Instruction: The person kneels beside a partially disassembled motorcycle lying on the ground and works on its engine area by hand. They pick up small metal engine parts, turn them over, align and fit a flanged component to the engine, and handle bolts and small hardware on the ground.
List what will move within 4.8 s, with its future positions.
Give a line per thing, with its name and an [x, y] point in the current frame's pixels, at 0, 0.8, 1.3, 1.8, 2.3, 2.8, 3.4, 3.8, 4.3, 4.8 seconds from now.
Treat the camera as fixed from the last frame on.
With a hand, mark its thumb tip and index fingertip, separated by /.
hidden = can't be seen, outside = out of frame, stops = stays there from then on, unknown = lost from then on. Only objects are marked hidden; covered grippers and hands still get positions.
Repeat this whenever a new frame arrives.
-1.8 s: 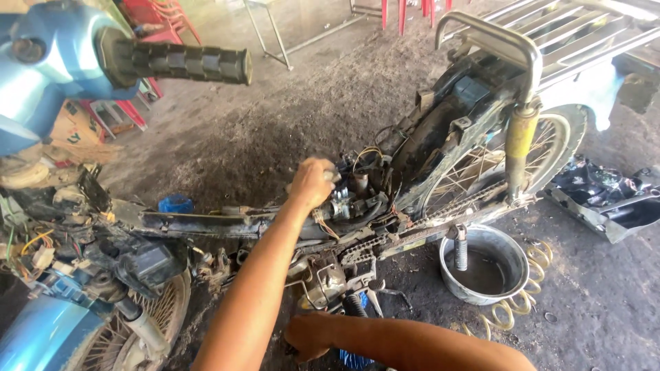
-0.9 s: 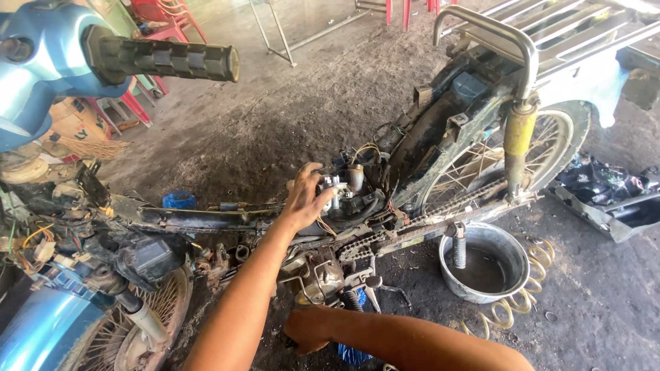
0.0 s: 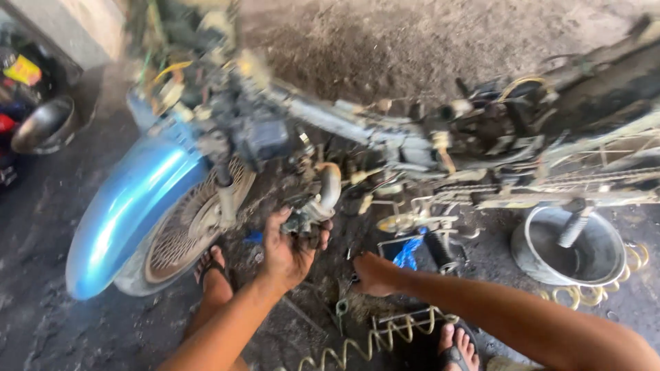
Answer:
carburetor with curved intake pipe: [313, 211] [318, 261] [325, 250] [316, 242] [325, 256] [326, 257] [310, 250] [323, 258] [331, 262] [331, 262]
small metal wrench: [351, 260] [365, 294] [363, 300] [363, 258] [359, 270] [356, 268] [340, 267] [356, 270] [364, 275] [369, 276]
left hand: [286, 206]/[319, 200] [294, 251]/[319, 258] [308, 254]/[326, 250] [310, 272]/[319, 241] [322, 282]/[322, 237] [337, 278]/[317, 231] [317, 280]/[319, 244] [330, 267]/[314, 230] [333, 269]/[322, 234] [331, 272]/[320, 235]
right hand: [354, 288]/[365, 273] [359, 309]/[371, 299] [347, 303]/[349, 314] [363, 271]/[360, 244] [358, 282]/[352, 253] [353, 278]/[351, 254] [342, 281]/[337, 254] [350, 271]/[346, 247] [353, 279]/[345, 266] [352, 276]/[344, 268]

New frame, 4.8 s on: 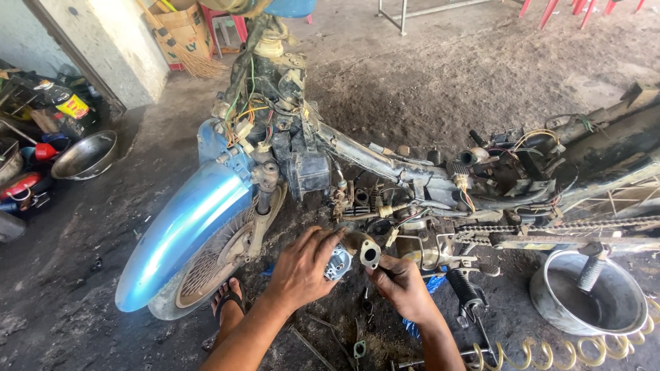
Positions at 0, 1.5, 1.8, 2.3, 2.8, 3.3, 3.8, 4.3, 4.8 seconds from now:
small metal wrench: [386, 271] [396, 250] [398, 250] [397, 249] [397, 254] [397, 252] [389, 242] [382, 258] [384, 270]
left hand: [346, 268]/[338, 230] [341, 264]/[336, 227] [339, 258]/[330, 229] [339, 255]/[330, 224] [340, 254]/[330, 223] [337, 263]/[334, 225] [359, 272]/[354, 245] [342, 264]/[352, 246] [356, 277]/[354, 239]
right hand: [369, 272]/[360, 264] [370, 254]/[374, 254] [377, 253]/[377, 256] [381, 249]/[378, 258] [367, 259]/[372, 256] [360, 261]/[375, 258] [394, 242]/[380, 243] [387, 267]/[374, 244] [380, 276]/[371, 251]

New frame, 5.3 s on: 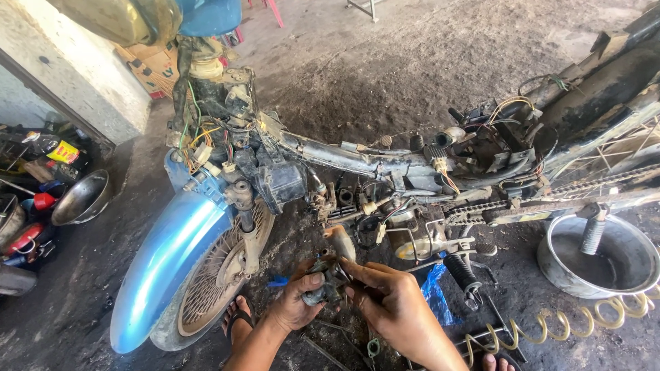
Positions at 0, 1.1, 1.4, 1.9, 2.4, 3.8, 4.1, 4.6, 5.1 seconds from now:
carburetor with curved intake pipe: [330, 272] [330, 258] [333, 259] [326, 258] [322, 257] [328, 258] [323, 258] [333, 263] [326, 257]
small metal wrench: [356, 280] [369, 261] [372, 262] [362, 265] [364, 264] [362, 264] [364, 267] [369, 264] [367, 262]
left hand: [316, 277]/[338, 260] [347, 269]/[323, 236] [346, 269]/[323, 238] [347, 274]/[331, 244] [344, 275]/[324, 243] [334, 278]/[339, 258] [344, 274]/[322, 238] [349, 275]/[328, 250] [346, 275]/[329, 241]
right hand: [353, 296]/[343, 260] [368, 274]/[361, 252] [366, 270]/[359, 252] [365, 276]/[354, 256] [361, 271]/[353, 252] [360, 274]/[351, 255] [360, 274]/[352, 256] [370, 272]/[359, 255] [362, 265]/[354, 250]

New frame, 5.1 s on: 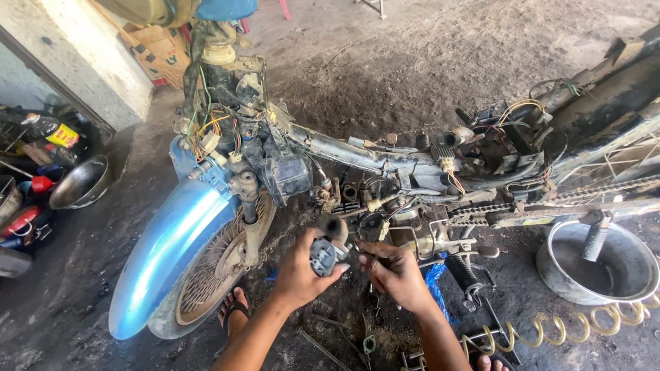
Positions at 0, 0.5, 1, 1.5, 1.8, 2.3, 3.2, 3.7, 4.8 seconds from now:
carburetor with curved intake pipe: [328, 250] [335, 265] [339, 256] [333, 268] [328, 250] [347, 260] [329, 257] [337, 257] [338, 258]
left hand: [348, 269]/[331, 234] [338, 263]/[345, 259] [347, 267]/[329, 238] [347, 268]/[343, 249] [343, 273]/[340, 250] [346, 264]/[333, 240] [337, 267]/[335, 256] [356, 278]/[345, 256] [355, 280]/[334, 248]
right hand: [364, 260]/[356, 244] [363, 264]/[356, 250] [367, 265]/[361, 250] [365, 268]/[356, 256] [364, 263]/[355, 245] [372, 268]/[362, 262] [366, 252]/[363, 233] [356, 252]/[357, 255] [359, 255]/[361, 256]

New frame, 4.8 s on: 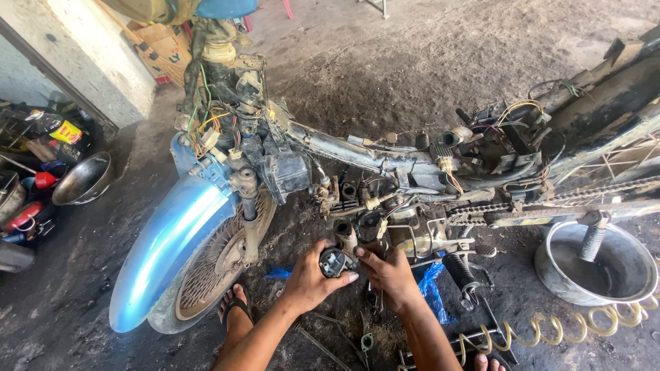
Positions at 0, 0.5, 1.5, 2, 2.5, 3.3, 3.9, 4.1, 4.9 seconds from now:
carburetor with curved intake pipe: [338, 256] [336, 253] [337, 257] [324, 255] [319, 251] [323, 248] [327, 253] stops
small metal wrench: [382, 251] [382, 250] [388, 249] [368, 285] [367, 282] [347, 261] [349, 264] [347, 262] [353, 262]
left hand: [355, 277]/[334, 245] [352, 275]/[341, 255] [347, 273]/[340, 260] [316, 247]/[330, 251] [318, 255]/[318, 239] [327, 252]/[329, 246] [332, 248]/[332, 244] [321, 249]/[329, 255] [333, 255]/[333, 248]
right hand: [360, 252]/[362, 254] [360, 251]/[362, 254] [365, 250]/[365, 247] [366, 272]/[369, 271] [367, 270]/[371, 269] [351, 266]/[345, 245] [355, 270]/[346, 249] [351, 268]/[344, 253] [357, 269]/[348, 256]

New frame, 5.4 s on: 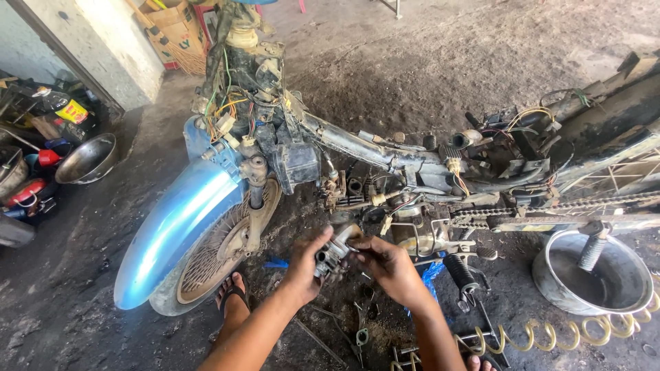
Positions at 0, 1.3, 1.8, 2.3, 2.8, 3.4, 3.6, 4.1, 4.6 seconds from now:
small metal wrench: [360, 254] [376, 245] stops
left hand: [329, 233]/[338, 238] [338, 243]/[342, 242] [337, 242]/[343, 242] [337, 240]/[341, 249] [338, 241]/[342, 249] [342, 242]/[347, 249] stops
right hand: [358, 260]/[350, 247] [359, 250]/[360, 250] [359, 250]/[361, 249] [359, 252]/[361, 248] [360, 252]/[359, 249] [360, 251]/[358, 250] [360, 253]/[359, 251] [360, 253]/[360, 253] [361, 254]/[362, 258]

